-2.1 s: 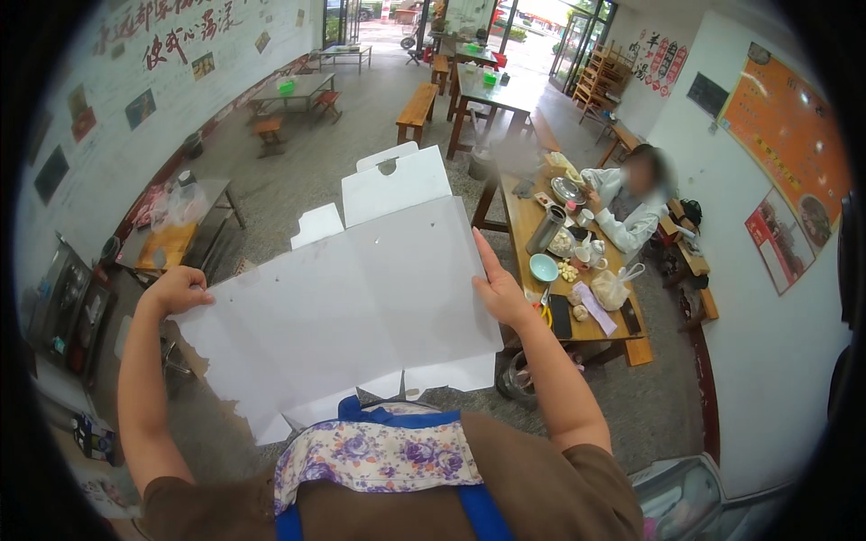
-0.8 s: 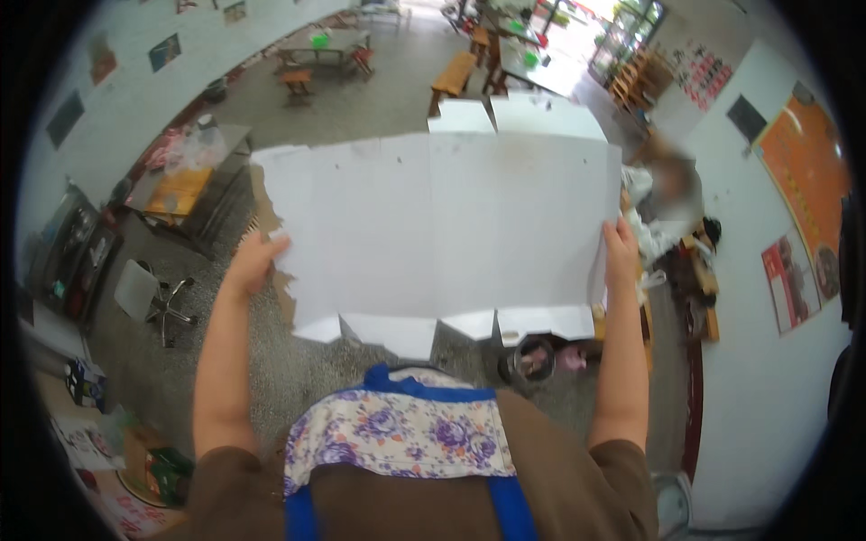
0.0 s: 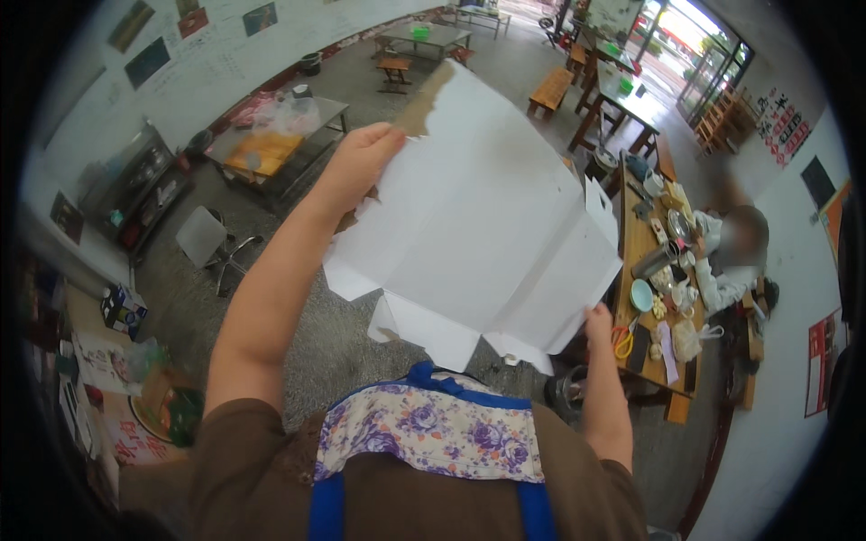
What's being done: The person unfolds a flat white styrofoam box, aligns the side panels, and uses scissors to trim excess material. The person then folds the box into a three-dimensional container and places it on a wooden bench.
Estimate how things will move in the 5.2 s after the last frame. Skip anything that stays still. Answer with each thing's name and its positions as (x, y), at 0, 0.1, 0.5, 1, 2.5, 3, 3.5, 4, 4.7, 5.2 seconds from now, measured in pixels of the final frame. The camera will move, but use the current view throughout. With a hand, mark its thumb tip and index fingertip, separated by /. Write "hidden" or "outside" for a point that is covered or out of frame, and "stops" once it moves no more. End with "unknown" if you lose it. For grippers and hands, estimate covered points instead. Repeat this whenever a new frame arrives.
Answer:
flattened cardboard carton with white inside: (467, 230) (470, 221) (462, 244) (460, 263) (494, 263) (480, 260) (432, 283) (486, 267) (516, 222) (506, 226)
left hand: (400, 134)/(410, 146) (417, 130)/(414, 147) (446, 159)/(422, 161) (481, 184)/(458, 174) (401, 212)/(409, 210) (385, 186)/(385, 183) (347, 250)/(346, 245) (423, 257)/(416, 259) (470, 229)/(469, 232) (464, 213)/(459, 220)
right hand: (584, 305)/(584, 299) (567, 300)/(573, 294) (590, 222)/(622, 188) (537, 265)/(529, 246) (598, 295)/(589, 272) (582, 292)/(578, 289) (542, 317)/(528, 311) (558, 306)/(552, 302) (557, 164)/(558, 168) (558, 197)/(559, 200)

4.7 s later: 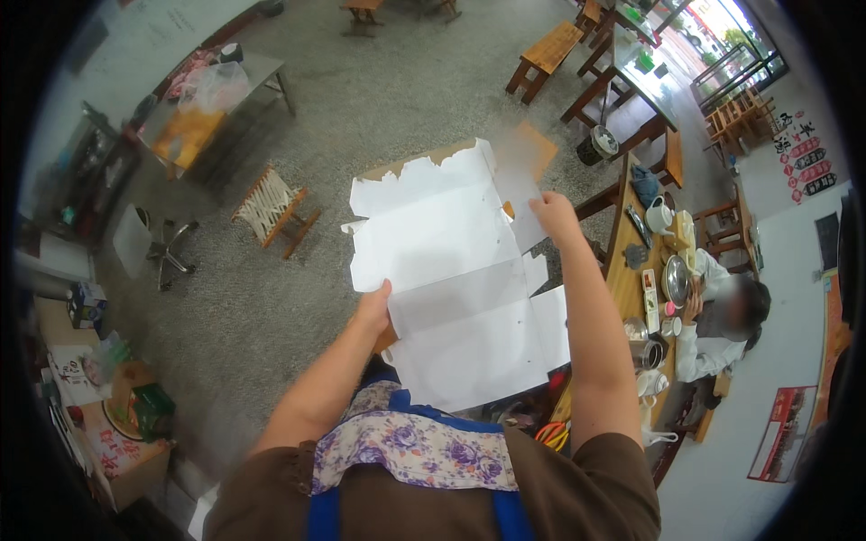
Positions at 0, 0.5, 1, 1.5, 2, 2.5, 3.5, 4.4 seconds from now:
flattened cardboard carton with white inside: (449, 281) (444, 265) (445, 261) (447, 267) (462, 253) (441, 265) (451, 276) (461, 269)
left hand: (388, 279)/(391, 274) (391, 239)/(387, 243) (396, 232)/(392, 207) (403, 232)/(396, 215) (412, 265)/(404, 263) (434, 312)/(433, 325) (422, 305)/(428, 324) (360, 260)/(357, 262)
right hand: (530, 202)/(532, 204) (528, 230)/(529, 231) (509, 265)/(509, 254) (507, 283)/(508, 272) (554, 234)/(548, 223) (497, 211)/(492, 206) (537, 326)/(546, 333) (535, 339)/(533, 333)

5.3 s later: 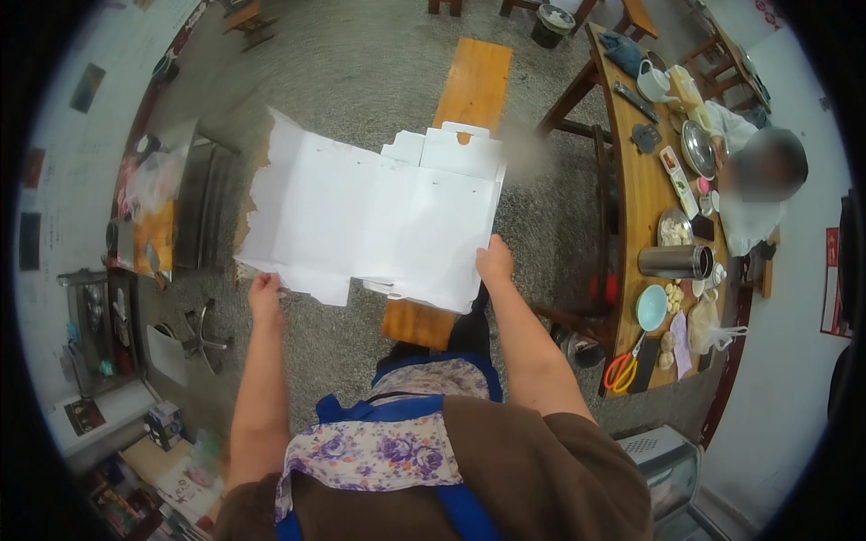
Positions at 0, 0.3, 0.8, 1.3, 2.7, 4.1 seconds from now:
left hand: (274, 274)/(275, 273) (260, 256)/(261, 255) (267, 271)/(268, 266) (280, 279)/(278, 261) (313, 274)/(313, 277) (331, 299)/(322, 280)
right hand: (480, 251)/(489, 245) (464, 250)/(476, 247) (470, 252)/(481, 246) (474, 254)/(485, 248) (474, 253)/(478, 255) (464, 263)/(464, 262)

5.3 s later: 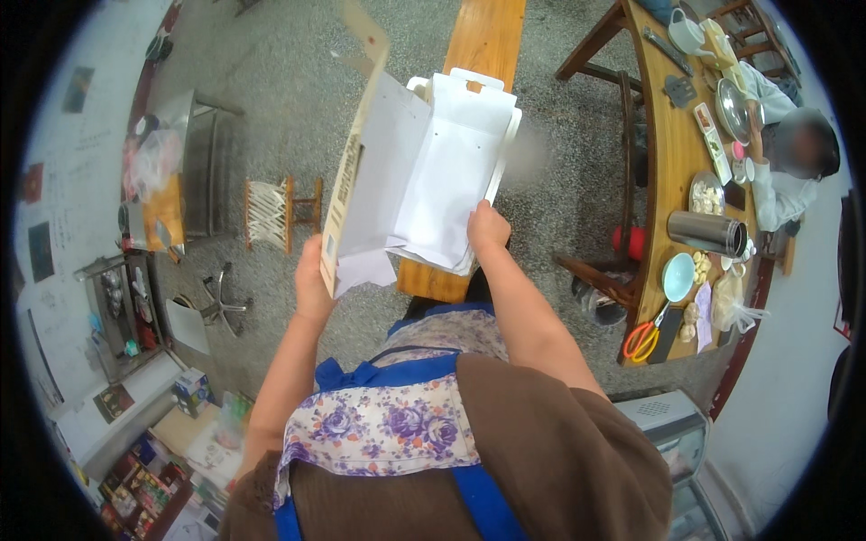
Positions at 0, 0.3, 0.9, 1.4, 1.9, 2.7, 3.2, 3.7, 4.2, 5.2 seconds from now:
flattened cardboard carton with white inside: (399, 176) (405, 178) (405, 187) (392, 190) (395, 190) (400, 190) (391, 196) (392, 195) (401, 194) (403, 202)
left hand: (333, 253)/(336, 240) (338, 251)/(340, 245) (337, 267)/(345, 268) (330, 271)/(335, 268) (328, 273)/(338, 271) (337, 272)/(348, 274) (331, 284)/(345, 283) (340, 277)/(339, 268) (368, 273)/(347, 258) (376, 281)/(359, 263)
right hand: (478, 212)/(480, 215) (481, 211)/(481, 213) (442, 184)/(454, 143) (450, 144)/(458, 120) (469, 124)/(466, 121) (439, 105)/(430, 100) (435, 115)/(430, 111) (447, 116)/(444, 117) (472, 140)/(480, 129) (478, 153)/(497, 145)

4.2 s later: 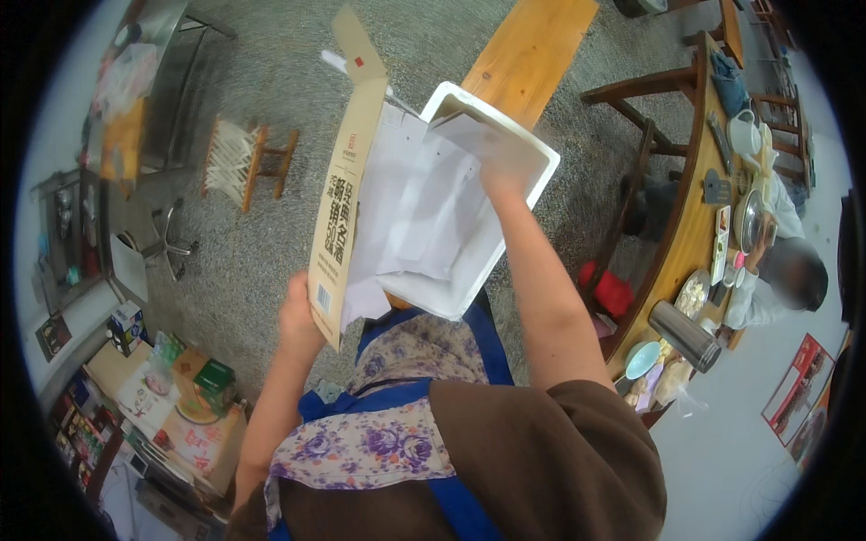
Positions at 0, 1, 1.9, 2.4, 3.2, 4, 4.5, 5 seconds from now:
flattened cardboard carton with white inside: (392, 203) (391, 209) (416, 211) (416, 212) (362, 212) (363, 218) stops
white styrofoam box: (465, 203) (465, 203) (465, 203) (465, 203) (465, 203) (465, 203) (462, 237) (464, 246)
left hand: (337, 297)/(316, 275) (345, 309)/(329, 286) (356, 296)/(345, 271) (335, 294)/(330, 278) (281, 278)/(272, 257) (280, 287)/(273, 270) (290, 288)/(283, 268) (282, 256)/(283, 233)
right hand: (486, 154)/(499, 145) (485, 166)/(507, 163) (505, 175)/(516, 179) (503, 194)/(505, 192) (483, 191)/(487, 187) (426, 323)/(431, 296) (418, 321)/(416, 298) (441, 317)/(437, 299)

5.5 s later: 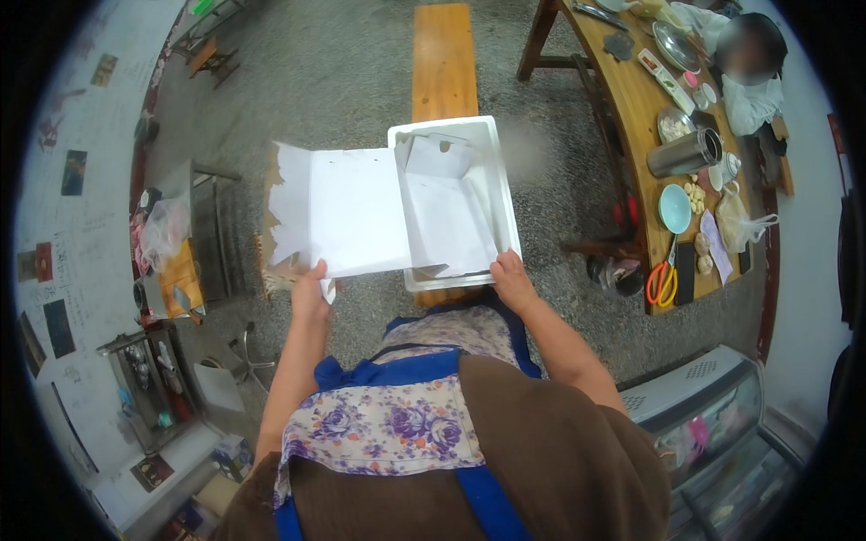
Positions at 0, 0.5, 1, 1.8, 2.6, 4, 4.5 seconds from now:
flattened cardboard carton with white inside: (375, 212) (384, 220) (432, 148) (478, 161) (464, 161) (455, 215) (459, 221)
left hand: (320, 258)/(323, 254) (342, 268)/(337, 255) (420, 251)/(417, 243) (443, 260)/(419, 237) (441, 255)/(428, 243) (406, 270)/(412, 259) (392, 274)/(392, 267)
right hand: (496, 275)/(493, 269) (459, 294)/(461, 266) (433, 268)/(433, 246) (466, 214)/(471, 200) (478, 206)/(481, 192) (486, 257)/(460, 233) (479, 266)/(449, 247)

